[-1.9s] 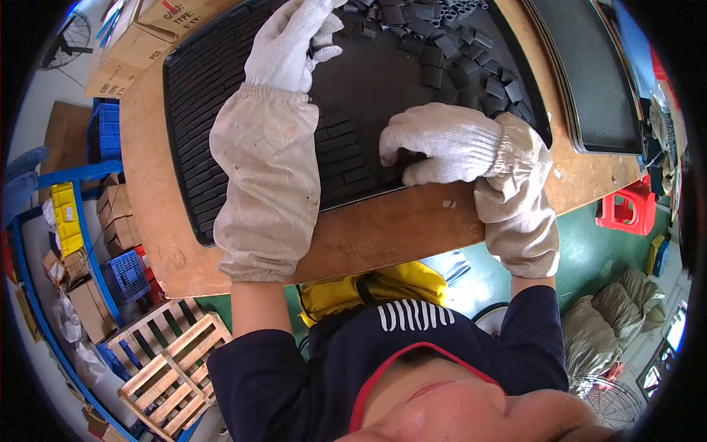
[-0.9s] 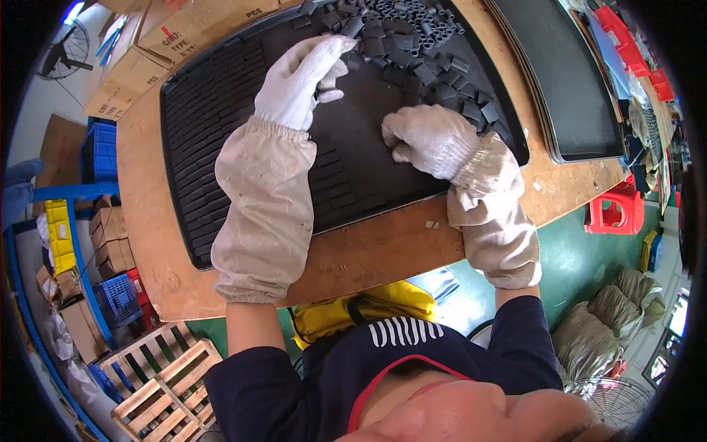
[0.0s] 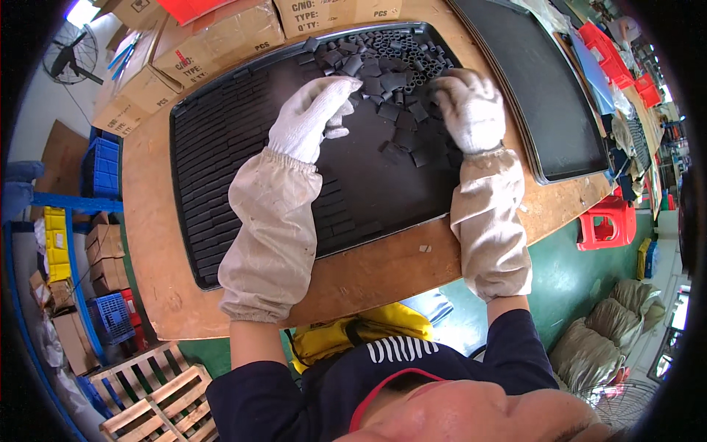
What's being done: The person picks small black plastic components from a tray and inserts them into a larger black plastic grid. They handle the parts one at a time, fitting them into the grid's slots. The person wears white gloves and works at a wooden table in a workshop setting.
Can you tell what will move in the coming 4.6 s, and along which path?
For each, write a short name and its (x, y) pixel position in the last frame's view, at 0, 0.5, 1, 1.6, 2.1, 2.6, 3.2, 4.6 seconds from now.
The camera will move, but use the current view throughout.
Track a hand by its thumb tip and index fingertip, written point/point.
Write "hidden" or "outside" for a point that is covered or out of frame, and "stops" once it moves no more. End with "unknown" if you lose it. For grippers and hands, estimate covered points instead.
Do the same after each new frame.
small black plastic parts: hidden hidden hidden hidden (368, 114) (371, 118) (366, 104) (377, 212)
left hand: (339, 85)/(351, 86) (350, 90)/(365, 94) (332, 78)/(375, 102) (364, 114)/(373, 122) (362, 121)/(364, 115) (357, 113)/(365, 115) (358, 121)/(360, 116) (346, 87)/(363, 91)
right hand: (442, 93)/(439, 80) (422, 113)/(402, 94) (414, 97)/(422, 83) (384, 121)/(384, 112) (384, 121)/(383, 108) (382, 122)/(385, 109) (381, 114)/(387, 102) (384, 217)/(370, 209)

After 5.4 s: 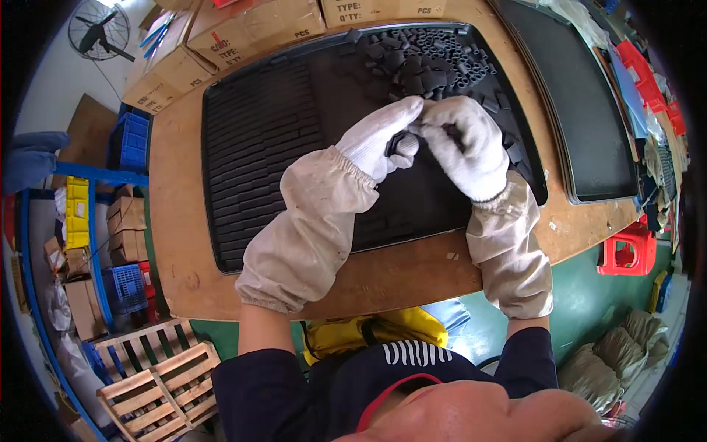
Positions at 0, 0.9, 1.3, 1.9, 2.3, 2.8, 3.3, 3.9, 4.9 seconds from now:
small black plastic parts: hidden (392, 88) (399, 91) (418, 108) (409, 110) (410, 111) (392, 164) (391, 190) hidden
left hand: (404, 92)/(427, 115) (379, 81)/(392, 87) (387, 87)/(398, 91) (411, 121)/(406, 108) (408, 121)/(406, 112) (403, 120)/(399, 111) (383, 91)/(388, 91) (384, 89)/(398, 99) (411, 116)/(420, 123)
right hand: (427, 133)/(431, 120) (461, 105)/(456, 94) (441, 122)/(437, 102) (434, 116)/(434, 99) (427, 115)/(431, 104) (421, 126)/(425, 106) (401, 178)/(393, 165) (395, 194)/(388, 187) (427, 125)/(430, 112)

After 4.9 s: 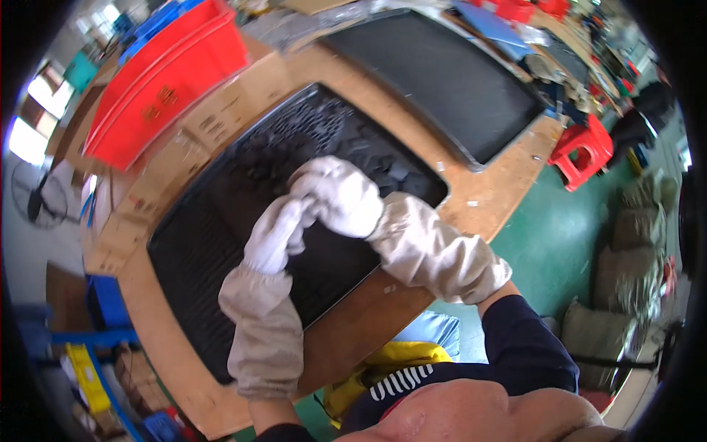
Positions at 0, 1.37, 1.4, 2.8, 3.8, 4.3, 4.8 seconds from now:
small black plastic parts: hidden (260, 175) (259, 176) (297, 189) (322, 265) (318, 270) hidden
left hand: (291, 203)/(306, 200) (254, 186)/(257, 177) (254, 186)/(257, 177) (292, 199)/(295, 190) (251, 190)/(261, 179) (252, 190)/(260, 177) (260, 192)/(271, 182)
right hand: (304, 203)/(300, 193) (316, 209)/(300, 197) (316, 209)/(300, 198) (306, 195)/(301, 182) (330, 261)/(316, 265) (333, 278)/(317, 258) (325, 279)/(314, 256)

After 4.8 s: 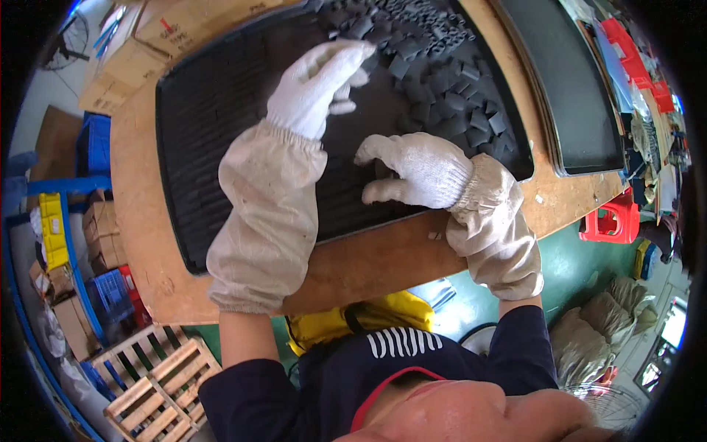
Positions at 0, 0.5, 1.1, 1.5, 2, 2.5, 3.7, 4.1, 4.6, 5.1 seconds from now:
left hand: (351, 53)/(364, 50) (354, 55)/(375, 65) (347, 52)/(376, 67) (329, 49)/(382, 68) (331, 48)/(390, 71) (364, 94)/(373, 56) (388, 101)/(410, 78) (396, 85)/(396, 89) (406, 92)/(399, 83) (399, 92)/(394, 82)
right hand: (371, 190)/(368, 156) (497, 60)/(458, 31) (556, 67)/(530, 37) (369, 116)/(367, 88) (364, 123)/(366, 103) (518, 51)/(518, 32) (410, 87)/(404, 71) (413, 93)/(409, 77) (421, 92)/(416, 75) (418, 90)/(412, 69)

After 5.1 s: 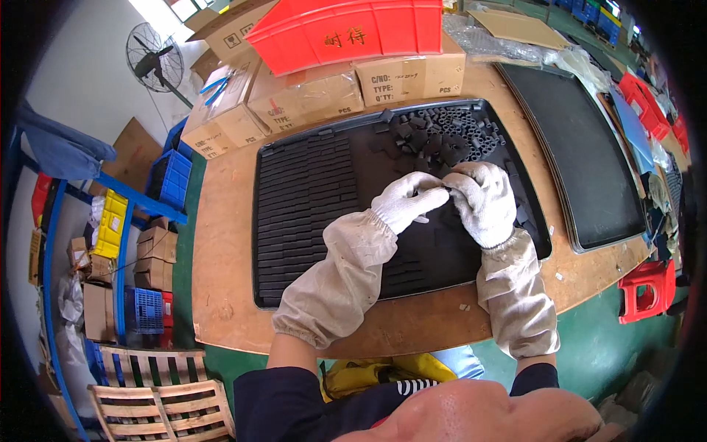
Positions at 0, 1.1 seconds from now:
small black plastic parts: (447, 189) (400, 148)
left hand: (444, 194)/(442, 187) (397, 152)/(395, 147)
right hand: (456, 192)/(451, 177) (418, 216)/(409, 192)

